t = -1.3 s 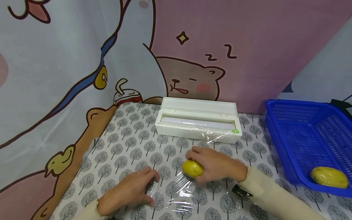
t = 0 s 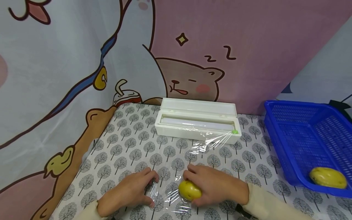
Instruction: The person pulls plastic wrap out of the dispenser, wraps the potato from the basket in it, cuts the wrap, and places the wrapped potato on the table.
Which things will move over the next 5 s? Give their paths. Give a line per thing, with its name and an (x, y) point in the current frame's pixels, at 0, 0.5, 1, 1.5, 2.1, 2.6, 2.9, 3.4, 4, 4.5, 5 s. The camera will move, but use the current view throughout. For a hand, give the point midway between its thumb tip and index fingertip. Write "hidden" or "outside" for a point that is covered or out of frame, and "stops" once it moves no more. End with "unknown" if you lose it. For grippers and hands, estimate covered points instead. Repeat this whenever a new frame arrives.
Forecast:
yellow potato: (190, 191) (192, 196) (191, 199) (191, 198) (193, 198) (194, 200) (194, 199) (193, 198) (193, 194) (193, 193) (194, 192)
left hand: (160, 196) (160, 197) (160, 196) (160, 197) (167, 197) (194, 203) (195, 202) (195, 200) (194, 196) (195, 193) (194, 192)
right hand: (191, 196) (192, 203) (192, 207) (194, 206) (197, 202) (199, 202) (207, 207) (214, 209) (216, 206) (215, 201) (208, 193)

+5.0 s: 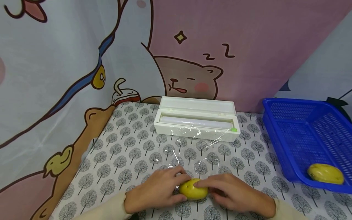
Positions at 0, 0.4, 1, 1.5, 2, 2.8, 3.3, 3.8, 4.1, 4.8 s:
yellow potato: (194, 189) (194, 188) (194, 188) (194, 188) (194, 187) (194, 187) (193, 185) (193, 184) (193, 184) (193, 181)
clear plastic wrap sheet: (192, 161) (192, 160) (192, 160) (192, 159) (192, 157) (192, 158) (193, 156) stops
left hand: (194, 189) (188, 197) (177, 208) (179, 199) (186, 188) (188, 181) (188, 180) (187, 179) (187, 179) (184, 176)
right hand: (207, 190) (206, 188) (206, 187) (206, 186) (206, 185) (204, 185) (205, 185) (200, 193) (201, 192) (199, 181)

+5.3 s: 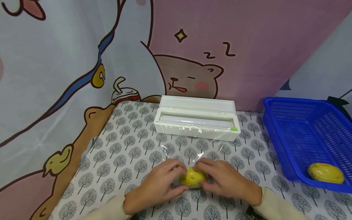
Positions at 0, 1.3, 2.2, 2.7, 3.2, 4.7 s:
yellow potato: (193, 178) (193, 173) (192, 168) (193, 165) (192, 161) (192, 152)
clear plastic wrap sheet: (193, 152) (193, 149) (194, 146) (195, 144) (194, 142) (194, 138)
left hand: (190, 182) (189, 171) (188, 161) (194, 168) (192, 161) (196, 151)
right hand: (200, 178) (200, 171) (199, 171) (200, 165) (198, 163) (203, 150)

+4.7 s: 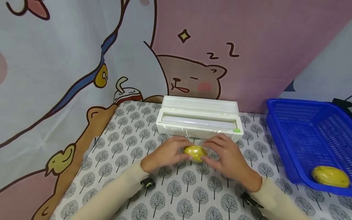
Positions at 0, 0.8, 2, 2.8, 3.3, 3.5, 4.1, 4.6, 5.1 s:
yellow potato: (195, 153) (194, 150) (196, 144) stops
clear plastic wrap sheet: (196, 139) (196, 138) (198, 137) (200, 138) (202, 139) (204, 140) (209, 143) stops
left hand: (198, 152) (197, 147) (200, 145) (199, 141) stops
right hand: (205, 151) (202, 151) (203, 143) (207, 142) (212, 144) (217, 142) (239, 131) stops

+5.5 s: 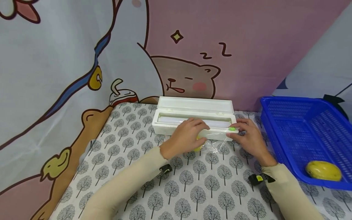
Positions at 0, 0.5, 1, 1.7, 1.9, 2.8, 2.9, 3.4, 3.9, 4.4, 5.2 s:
left hand: (212, 134) (233, 128) (235, 129) (239, 129) (239, 128) (237, 129) (237, 130) (238, 129) (239, 130) (236, 130) (230, 129)

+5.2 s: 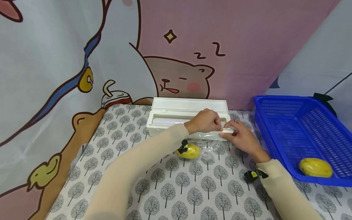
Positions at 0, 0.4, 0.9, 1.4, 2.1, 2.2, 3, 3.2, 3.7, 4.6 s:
left hand: (226, 129) (226, 129) (227, 129) (224, 129) (221, 129) stops

